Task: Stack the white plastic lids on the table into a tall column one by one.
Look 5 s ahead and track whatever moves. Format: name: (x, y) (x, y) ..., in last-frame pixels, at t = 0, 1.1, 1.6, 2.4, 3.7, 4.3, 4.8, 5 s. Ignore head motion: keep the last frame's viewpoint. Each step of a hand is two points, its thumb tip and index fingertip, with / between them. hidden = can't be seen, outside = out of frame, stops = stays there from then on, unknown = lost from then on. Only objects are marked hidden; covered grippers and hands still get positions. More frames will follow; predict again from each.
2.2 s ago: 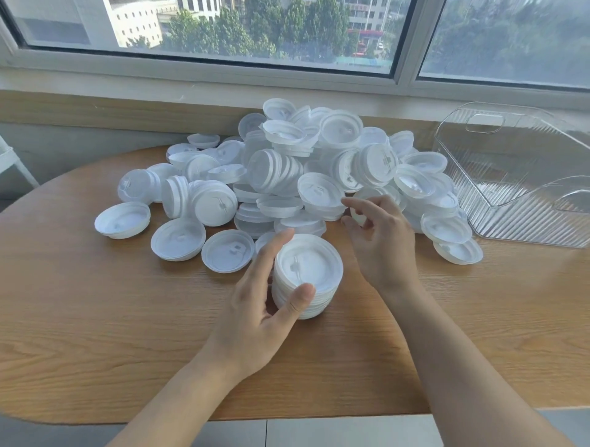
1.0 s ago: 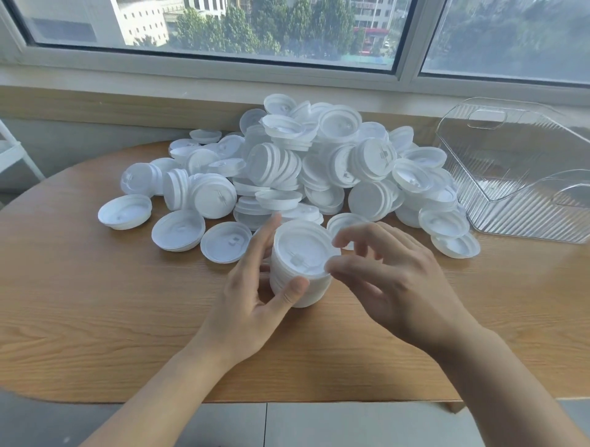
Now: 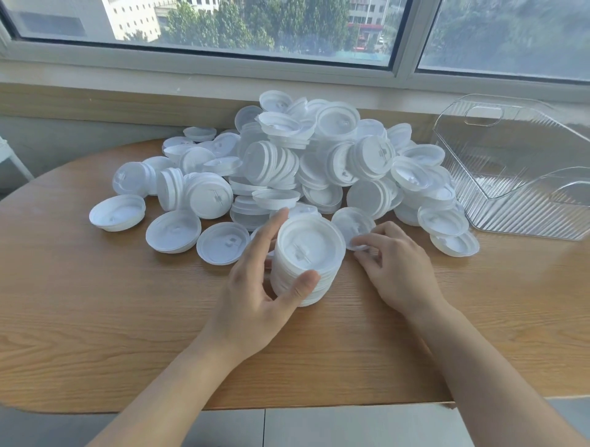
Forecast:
column of stacked white lids: (307, 261) (303, 263) (287, 263) (256, 266) (264, 268) stops
white plastic lid: (352, 227) (308, 243) (288, 246) (257, 249) (268, 247) (270, 246) (267, 251) hidden
white plastic lid: (276, 197) (276, 197) (276, 197) (276, 194) (309, 250) (305, 236) (290, 215) (272, 240)
left hand: (315, 272)/(286, 213) (310, 268)/(289, 215) (307, 284)/(276, 219) (273, 282)/(246, 219) (269, 270)/(254, 220) (273, 271)/(258, 221) (279, 274)/(259, 218) (277, 273)/(256, 216)
right hand: (356, 249)/(352, 242) (342, 244)/(334, 217) (331, 219)/(321, 213) (288, 205)/(287, 197) (309, 256)/(325, 213) (323, 253)/(322, 224) (313, 244)/(306, 245) (299, 261)/(291, 263)

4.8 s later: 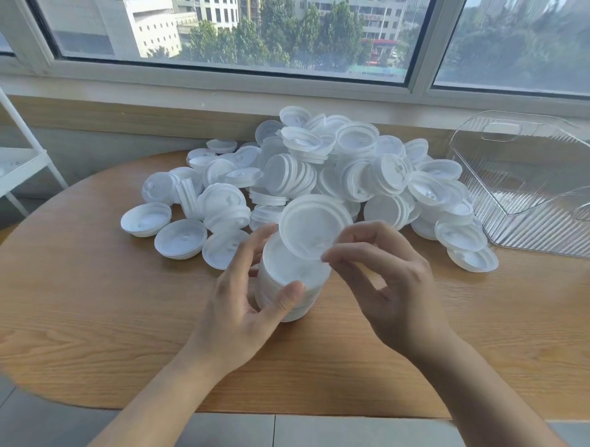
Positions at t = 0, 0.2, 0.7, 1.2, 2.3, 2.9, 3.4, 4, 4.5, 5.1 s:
column of stacked white lids: (290, 277) (289, 275) (291, 273) (290, 273) (293, 273) (295, 278) (238, 277) (247, 273) (253, 270) (267, 266)
white plastic lid: (314, 227) (296, 250) (294, 252) (295, 253) hidden hidden hidden hidden hidden hidden
white plastic lid: hidden hidden (370, 242) (363, 245) (299, 251) (298, 257) (230, 257) (246, 253) (254, 249) (268, 247)
white plastic lid: hidden hidden hidden hidden hidden hidden (277, 256) (285, 260) (302, 252) (323, 237)
left hand: (302, 283)/(283, 229) (301, 282)/(280, 227) (292, 273)/(279, 224) (295, 277)/(278, 223) (296, 277)/(273, 219) (289, 277)/(278, 227) (229, 275)/(219, 225) (247, 277)/(232, 224) (258, 276)/(237, 221) (272, 277)/(252, 220)
right hand: (335, 255)/(328, 256) (322, 271)/(314, 273) (317, 267)/(315, 229) (364, 270)/(362, 260) (329, 260)/(322, 233) (323, 268)/(318, 233) (291, 255)/(289, 228) (274, 281)/(287, 250) (289, 279)/(302, 217) (330, 262)/(340, 221)

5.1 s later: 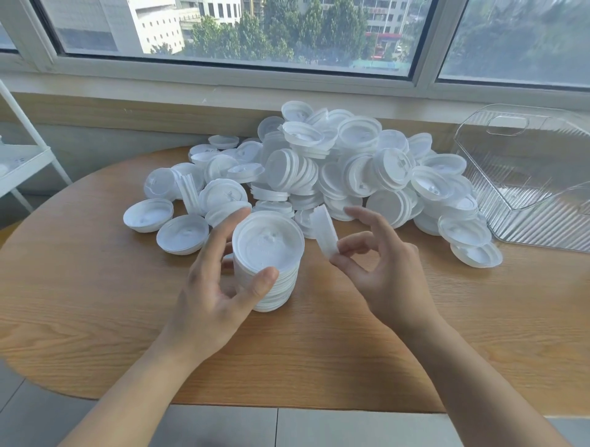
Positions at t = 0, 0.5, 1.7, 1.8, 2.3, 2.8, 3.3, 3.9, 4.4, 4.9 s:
white plastic lid: (324, 231) (313, 252) (322, 255) (321, 256) (322, 240) (281, 235) (275, 239) (279, 239) hidden hidden
white plastic lid: hidden hidden hidden hidden (321, 269) (321, 269) (321, 269) (329, 193) (275, 234) (268, 239)
left hand: (272, 271)/(253, 215) (277, 272)/(255, 214) (284, 278)/(259, 217) (284, 277)/(261, 217) (285, 276)/(260, 216) (287, 271)/(265, 213) (269, 255)/(261, 212) (277, 260)/(263, 213) (271, 255)/(256, 203) (274, 263)/(258, 212)
right hand: (331, 257)/(341, 216) (326, 261)/(330, 246) (330, 268)/(329, 253) (322, 275)/(323, 263) (337, 252)/(335, 253) (316, 255)/(298, 247) (320, 236)/(313, 213) (350, 222)/(342, 214) (304, 240)/(305, 197) (287, 251)/(290, 210)

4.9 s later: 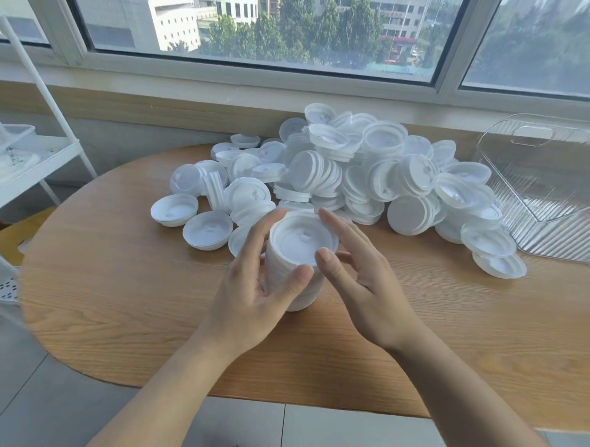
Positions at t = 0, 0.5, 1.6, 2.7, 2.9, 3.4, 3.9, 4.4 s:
column of stacked white lids: (298, 261) (272, 254) (287, 259) (294, 260) (287, 260) (234, 265) (203, 252) (254, 257)
white plastic lid: (303, 239) (274, 231) (292, 237) hidden hidden hidden hidden hidden
white plastic lid: (338, 224) (338, 224) (344, 230) (300, 233) (291, 237) (234, 242) (198, 226) (255, 232)
white plastic lid: (249, 242) (249, 242) (249, 242) (249, 242) (249, 242) (254, 245) (259, 248) (290, 197)
left hand: (307, 263)/(289, 211) (285, 254)/(263, 207) (302, 264)/(281, 210) (307, 255)/(281, 198) (302, 258)/(277, 204) (248, 260)/(230, 212) (211, 242)/(188, 196) (270, 257)/(250, 202)
right hand: (319, 252)/(320, 211) (330, 246)/(335, 214) (347, 251)/(367, 193) (330, 242)/(322, 208) (317, 247)/(308, 211) (286, 227)/(279, 212) (272, 265)/(272, 260) (315, 224)/(309, 223)

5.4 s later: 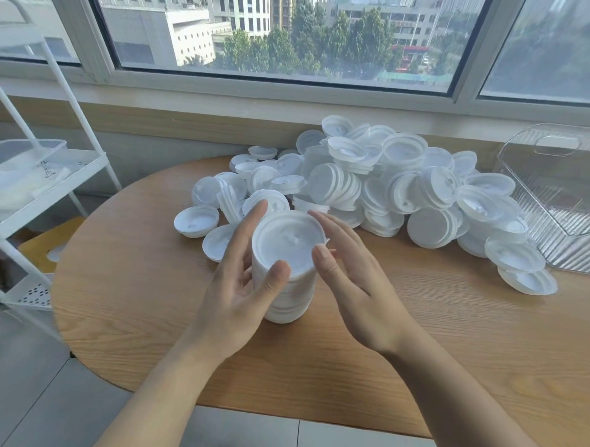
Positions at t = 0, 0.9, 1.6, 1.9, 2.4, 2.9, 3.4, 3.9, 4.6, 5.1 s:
column of stacked white lids: (286, 267) (264, 266) (230, 256) (232, 256) (234, 257) (236, 257) (247, 262) (291, 276) (285, 275) (210, 260)
white plastic lid: (289, 242) (265, 240) (230, 230) (232, 230) (232, 231) (235, 231) (248, 236) hidden hidden hidden
white plastic lid: hidden hidden hidden (279, 233) (281, 241) (303, 245) (325, 229) (298, 241) (290, 247) (207, 231)
left hand: (292, 262)/(269, 204) (273, 261)/(256, 212) (236, 247)/(219, 203) (238, 248)/(220, 204) (241, 246)/(222, 204) (242, 248)/(224, 204) (253, 255)/(236, 208) (304, 272)/(287, 219) (305, 274)/(281, 218) (228, 253)/(198, 204)
right hand: (316, 247)/(313, 208) (319, 227)/(314, 206) (288, 249)/(274, 231) (290, 261)/(283, 250) (283, 264)/(284, 257) (305, 267)/(326, 267) (337, 248)/(335, 247) (332, 261)/(321, 259) (315, 253)/(308, 214) (286, 265)/(279, 240)

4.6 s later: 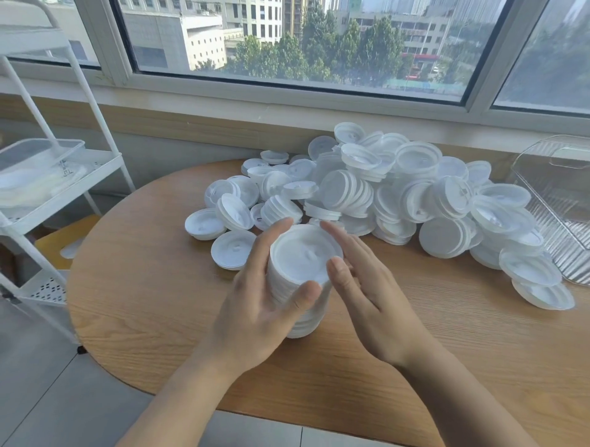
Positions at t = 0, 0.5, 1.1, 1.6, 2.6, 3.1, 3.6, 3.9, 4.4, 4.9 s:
column of stacked white lids: (300, 281) (226, 263) (237, 265) (291, 277) (294, 273) (283, 272) (178, 262) (159, 258) (235, 265) (286, 263)
white plastic lid: (305, 253) (224, 235) (237, 237) (292, 248) hidden hidden hidden hidden hidden hidden
white plastic lid: hidden (281, 246) (298, 257) (322, 219) (299, 241) (285, 243) (171, 231) (154, 227) (237, 235) (290, 232)
white plastic lid: (235, 250) (235, 250) (235, 250) (235, 250) (235, 250) (235, 250) (235, 250) (234, 249) (290, 210) (354, 244)
left hand: (321, 281)/(296, 223) (244, 257)/(216, 207) (257, 262)/(229, 209) (319, 275)/(288, 212) (305, 261)/(278, 206) (294, 269)/(272, 214) (190, 247)/(151, 208) (165, 243)/(126, 202) (249, 256)/(219, 206) (308, 253)/(273, 207)
right hand: (330, 260)/(323, 221) (297, 271)/(290, 245) (305, 267)/(302, 265) (348, 249)/(341, 241) (332, 248)/(327, 212) (316, 247)/(309, 213) (257, 268)/(251, 240) (249, 279)/(242, 261) (305, 233)/(302, 231) (368, 255)/(366, 257)

